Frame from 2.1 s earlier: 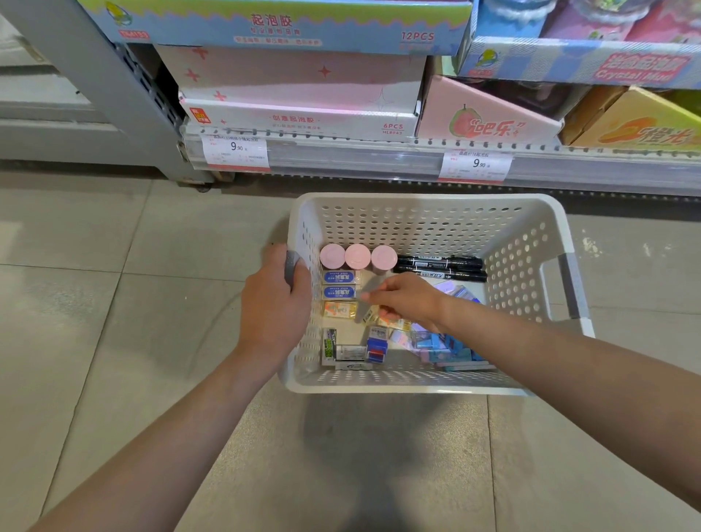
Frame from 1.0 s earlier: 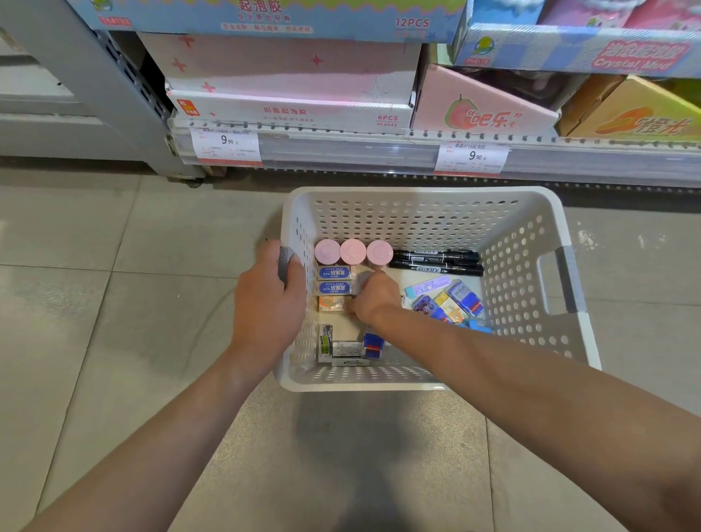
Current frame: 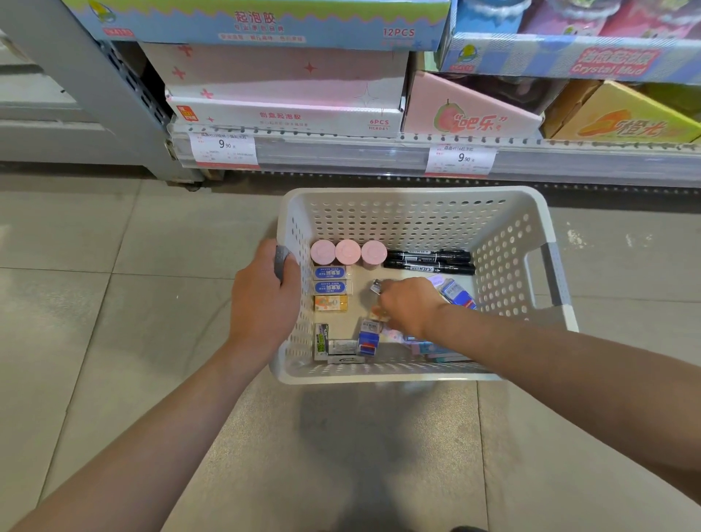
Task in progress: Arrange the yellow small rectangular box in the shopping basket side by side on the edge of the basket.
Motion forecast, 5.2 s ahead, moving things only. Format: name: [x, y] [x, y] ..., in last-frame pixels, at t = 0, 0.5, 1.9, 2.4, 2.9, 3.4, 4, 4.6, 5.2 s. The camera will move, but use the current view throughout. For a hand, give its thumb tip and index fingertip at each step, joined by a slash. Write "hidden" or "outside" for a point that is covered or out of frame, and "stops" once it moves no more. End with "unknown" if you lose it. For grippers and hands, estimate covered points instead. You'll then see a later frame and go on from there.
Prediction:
small yellow rectangular box: [378, 313] [312, 337] [344, 326] [334, 325] [356, 338] [339, 330] [330, 330] [329, 319] [329, 318]
small green and black rectangular box: [321, 341] [320, 351] [362, 345] stops
right hand: [394, 307]/[387, 297] [329, 345]/[324, 330] [353, 321]/[343, 311] [339, 325]/[345, 323] [348, 344]/[346, 330] [338, 314]/[351, 319] [348, 333]/[350, 326] [337, 316]/[333, 316] [345, 317]/[336, 318]

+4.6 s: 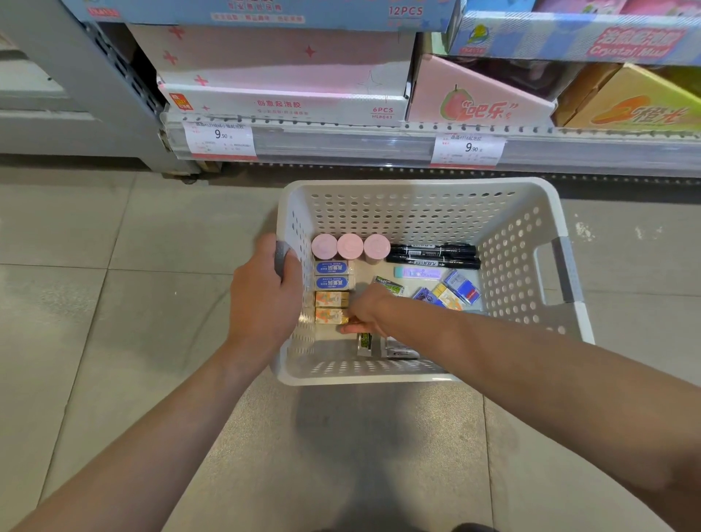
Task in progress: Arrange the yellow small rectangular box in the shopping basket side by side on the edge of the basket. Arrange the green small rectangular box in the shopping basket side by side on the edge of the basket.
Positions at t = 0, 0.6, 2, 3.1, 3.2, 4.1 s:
small yellow rectangular box: [447, 296] [447, 296] [403, 287] [340, 309] [338, 318] [332, 315]
right hand: [339, 312]/[335, 312] [347, 313]/[338, 314] [406, 280]/[403, 278] [347, 318]/[348, 313] [354, 327]/[344, 319] [341, 311]/[353, 298]

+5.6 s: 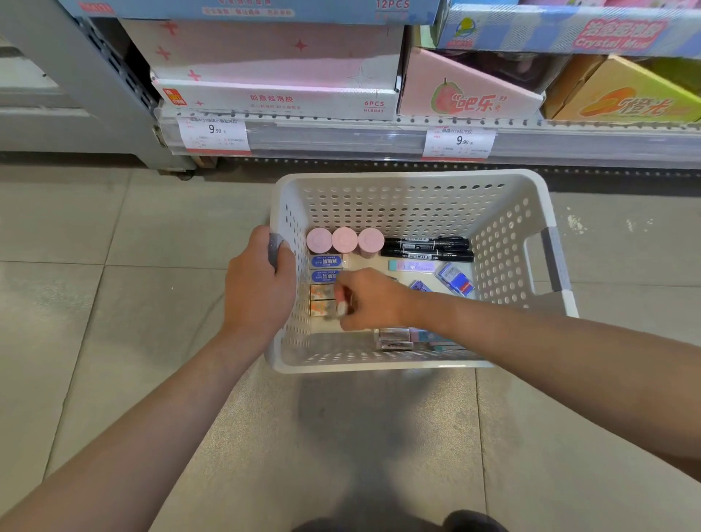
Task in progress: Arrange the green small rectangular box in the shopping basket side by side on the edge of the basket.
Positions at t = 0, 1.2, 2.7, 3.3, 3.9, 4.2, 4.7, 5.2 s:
small green and black rectangular box: [341, 301] [326, 324] stops
small green and black rectangular box: [383, 280] [383, 280] [367, 297] [346, 338] [326, 338] stops
right hand: [343, 319]/[341, 306] [351, 328]/[347, 324] [361, 303]/[371, 288] [354, 327]/[363, 330] [335, 334]/[344, 326] [360, 334]/[353, 336] [432, 290]/[421, 294] [396, 332]/[389, 333]

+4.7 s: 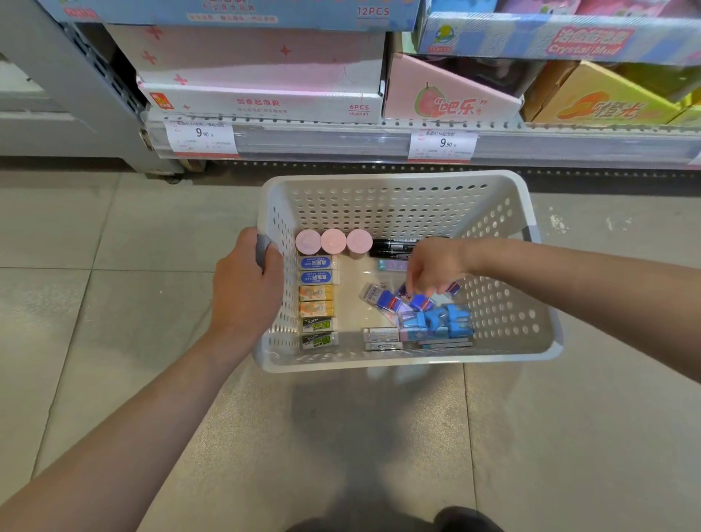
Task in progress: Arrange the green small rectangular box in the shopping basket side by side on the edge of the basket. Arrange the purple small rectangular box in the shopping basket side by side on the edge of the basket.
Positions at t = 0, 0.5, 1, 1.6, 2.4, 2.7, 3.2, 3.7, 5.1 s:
small green and black rectangular box: [381, 335] [379, 335] [357, 309] [318, 322] stops
small green and black rectangular box: [383, 347] [383, 347] [383, 347] [383, 347] [383, 347] [383, 347] [384, 345] [354, 310] [317, 339]
right hand: [419, 289]/[409, 293] [385, 332]/[379, 332] [354, 315]/[354, 318] [330, 323]/[333, 314] [334, 329]/[329, 316] [344, 326]/[341, 330] [375, 334]/[384, 336] [363, 309]/[350, 298] [335, 330]/[341, 330]

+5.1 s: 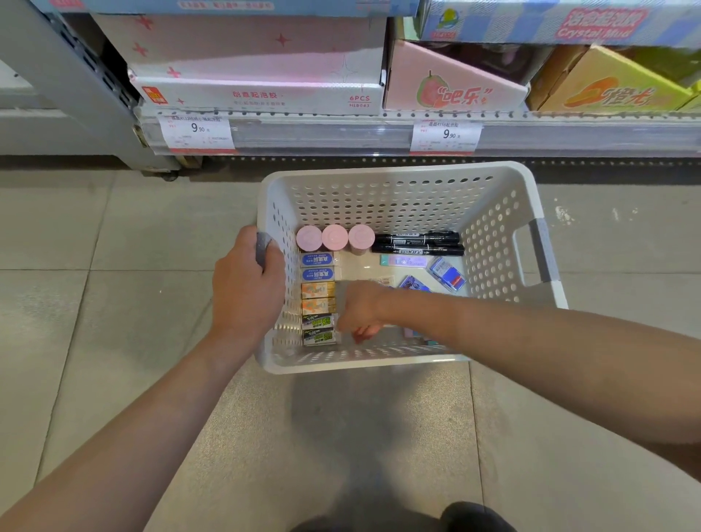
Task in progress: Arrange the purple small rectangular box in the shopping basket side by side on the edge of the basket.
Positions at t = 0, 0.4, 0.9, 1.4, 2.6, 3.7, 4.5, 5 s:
small purple rectangular box: hidden [382, 293] [370, 292] [368, 323] [361, 338] stops
small purple rectangular box: [413, 284] [413, 284] [413, 284] [413, 284] [412, 287] [357, 319] stops
small purple rectangular box: [446, 274] [446, 274] [446, 274] [446, 274] [446, 274] [446, 274] [405, 271] [375, 280]
right hand: [338, 328]/[344, 327] [383, 306]/[389, 275] [372, 283]/[359, 296] [369, 313]/[375, 321] [412, 296]/[420, 275] [372, 315]/[358, 304] [404, 287]/[413, 278] [376, 269]/[365, 282]

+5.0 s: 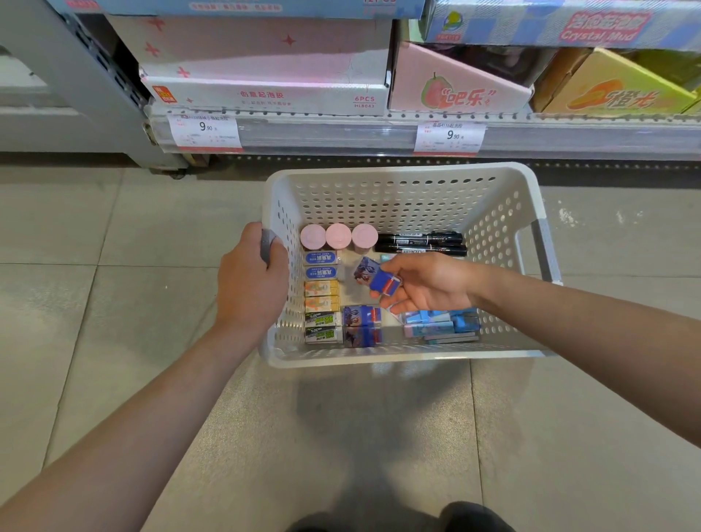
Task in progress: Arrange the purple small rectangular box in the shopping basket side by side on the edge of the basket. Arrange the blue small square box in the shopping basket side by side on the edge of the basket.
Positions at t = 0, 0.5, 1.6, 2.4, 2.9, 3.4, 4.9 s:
small purple rectangular box: [377, 277] [370, 281] [360, 296] stops
small blue square box: [415, 318] [415, 318] [415, 317] [388, 275] [381, 272] [374, 266] [356, 267]
small blue square box: [437, 315] [437, 315] [437, 315] [437, 315] [437, 315] hidden [392, 290]
right hand: [378, 267]/[367, 280] [372, 277]/[372, 282] [408, 327]/[400, 305] [382, 266]/[372, 269] [372, 287]/[373, 269] [367, 281]/[375, 278] [403, 296]/[379, 279]

